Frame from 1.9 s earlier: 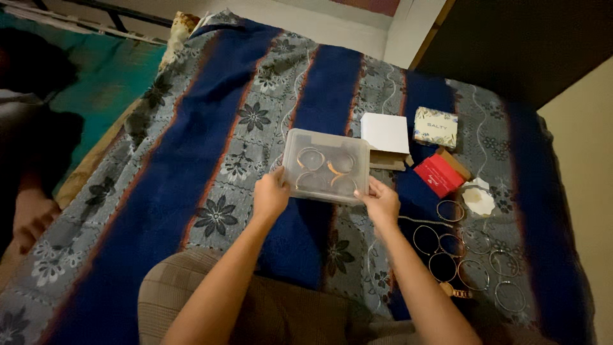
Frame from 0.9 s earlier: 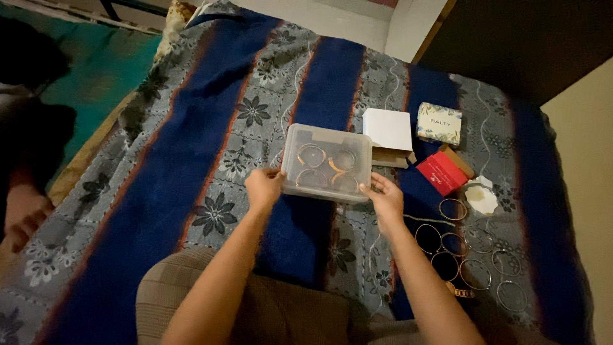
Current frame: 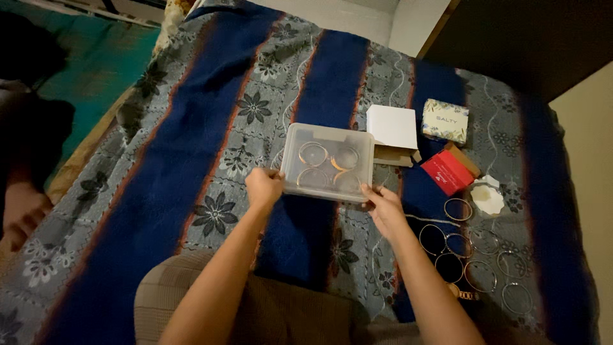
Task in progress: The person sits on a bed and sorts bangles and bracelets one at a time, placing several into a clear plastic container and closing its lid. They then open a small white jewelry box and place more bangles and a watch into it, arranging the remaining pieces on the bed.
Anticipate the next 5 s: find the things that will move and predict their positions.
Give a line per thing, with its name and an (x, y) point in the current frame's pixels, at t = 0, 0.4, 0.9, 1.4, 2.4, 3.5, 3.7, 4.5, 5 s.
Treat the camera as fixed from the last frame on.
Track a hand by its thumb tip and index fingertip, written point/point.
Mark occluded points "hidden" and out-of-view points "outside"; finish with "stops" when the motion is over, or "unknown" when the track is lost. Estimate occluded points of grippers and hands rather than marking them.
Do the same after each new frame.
clear plastic container with bangles: (329, 163) (329, 162) (327, 162) (325, 162) (322, 163) (318, 170) stops
left hand: (281, 174)/(278, 173) (280, 176)/(277, 173) (281, 174)/(277, 172) (276, 168)/(279, 161) (282, 135)/(280, 133) (279, 140)/(277, 137) (277, 129)/(279, 125) (279, 127)/(281, 132) (278, 131)/(280, 137)
right hand: (365, 185)/(363, 187) (366, 186)/(362, 188) (367, 183)/(364, 185) (366, 167)/(368, 187) (368, 140)/(370, 144) (363, 143)/(362, 154) (362, 141)/(361, 146) (361, 138)/(361, 151) (360, 141)/(350, 153)

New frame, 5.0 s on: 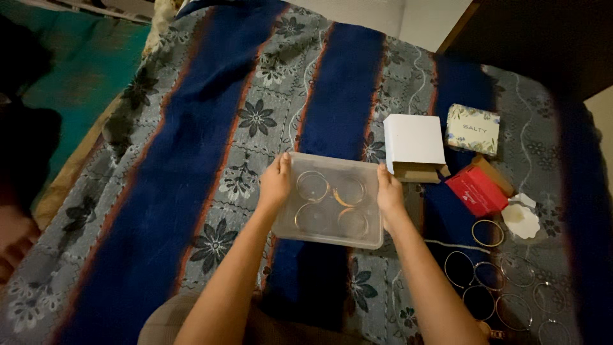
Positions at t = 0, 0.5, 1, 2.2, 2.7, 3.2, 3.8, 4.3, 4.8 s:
clear plastic container with bangles: (330, 200) (331, 201) (333, 201) (331, 204) (335, 207) (332, 202) (331, 177) (320, 140) (320, 136)
left hand: (285, 154)/(287, 158) (286, 157)/(291, 164) (287, 157)/(291, 162) (284, 181)/(277, 178) (286, 201)/(283, 210) (312, 213)/(273, 200) (305, 197)/(280, 184) (284, 164)/(268, 152) (281, 156)/(267, 153)
right hand: (382, 164)/(368, 174) (383, 166)/(371, 179) (382, 165)/(371, 174) (381, 210)/(386, 222) (387, 219)/(377, 239) (371, 230)/(371, 225) (359, 206)/(360, 204) (347, 168)/(350, 170) (354, 169)/(355, 164)

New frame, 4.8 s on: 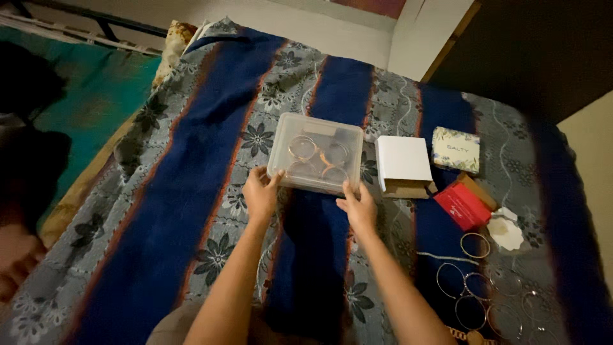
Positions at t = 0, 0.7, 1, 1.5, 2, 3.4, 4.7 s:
white cardboard box: (404, 165) (404, 165) (404, 165) (404, 165) (404, 165) (405, 183) (423, 277)
left hand: (281, 171)/(267, 168) (310, 209)/(292, 178) (335, 225)/(326, 186) (358, 233)/(354, 195) (369, 243)/(367, 204) (369, 247)/(383, 217) (409, 295)/(427, 270)
right hand: (347, 183)/(348, 180) (348, 208)/(361, 182) (366, 218)/(386, 192) (397, 232)/(420, 209) (405, 209)/(398, 213) (408, 211)/(404, 215) (435, 283)/(426, 282)

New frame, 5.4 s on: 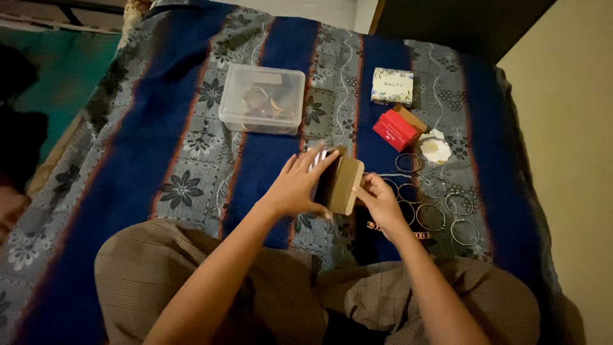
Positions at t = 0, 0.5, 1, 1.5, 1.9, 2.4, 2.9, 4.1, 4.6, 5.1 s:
white cardboard box: (329, 178) (323, 176) (323, 174) (321, 168) (324, 166) (330, 163) (327, 163) (317, 163) stops
thin silver bangle: (433, 187) (433, 187) (433, 187) (433, 187) (433, 187) (429, 187) (433, 185) (326, 150) (334, 152) (314, 141)
left hand: (329, 222)/(335, 150) (320, 219)/(328, 141) (313, 217)/(326, 141) (324, 209)/(324, 141) (330, 207)/(329, 147) (333, 203)/(334, 152) (333, 201)/(331, 147) stops
right hand: (355, 185)/(355, 186) (350, 184)/(350, 184) (349, 184)/(347, 184) (413, 184)/(410, 179) (444, 196)/(443, 193) (439, 191)/(446, 190) (448, 187)/(453, 186) (348, 156)/(347, 158) (358, 160)/(360, 161) (336, 153)/(332, 157)

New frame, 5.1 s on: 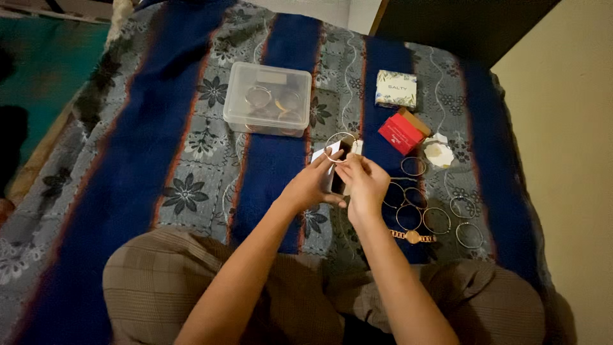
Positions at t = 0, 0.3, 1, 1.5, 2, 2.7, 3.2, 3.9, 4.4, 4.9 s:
thin silver bangle: (341, 148) (354, 152) hidden hidden hidden hidden hidden hidden hidden hidden
silver bracelet with ornament: (464, 207) (464, 207) (464, 207) (464, 207) (464, 207) (464, 207) (464, 207) (461, 209) (458, 190) (390, 167)
right hand: (353, 157)/(348, 161) (362, 159)/(361, 160) (356, 170)/(358, 172) (358, 173)/(361, 173) (381, 171)/(384, 167) (463, 193)/(459, 189) (473, 206)/(478, 202) (464, 209)/(471, 210) (468, 193)/(470, 196) (405, 171)/(403, 171)

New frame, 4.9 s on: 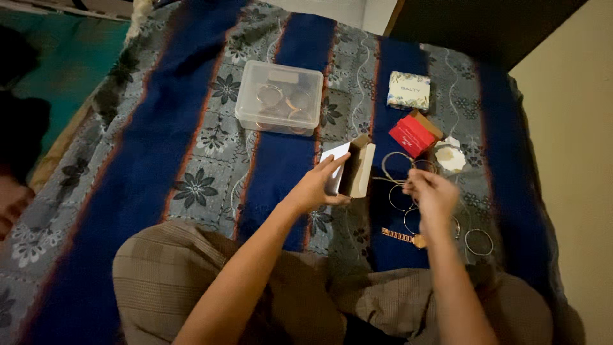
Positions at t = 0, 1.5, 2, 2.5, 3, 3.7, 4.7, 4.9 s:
silver bracelet with ornament: (397, 168) (358, 176) hidden hidden hidden hidden hidden hidden
thin silver bangle: (479, 241) (479, 241) (479, 241) (479, 241) (479, 241) (479, 241) (474, 219) (459, 192)
right hand: (413, 172)/(411, 172) (371, 171)/(378, 173) (373, 172)/(380, 174) (376, 172)/(383, 171) (422, 187)/(430, 183) (481, 233)/(486, 227) (483, 217)/(486, 216) (469, 199)/(470, 198)

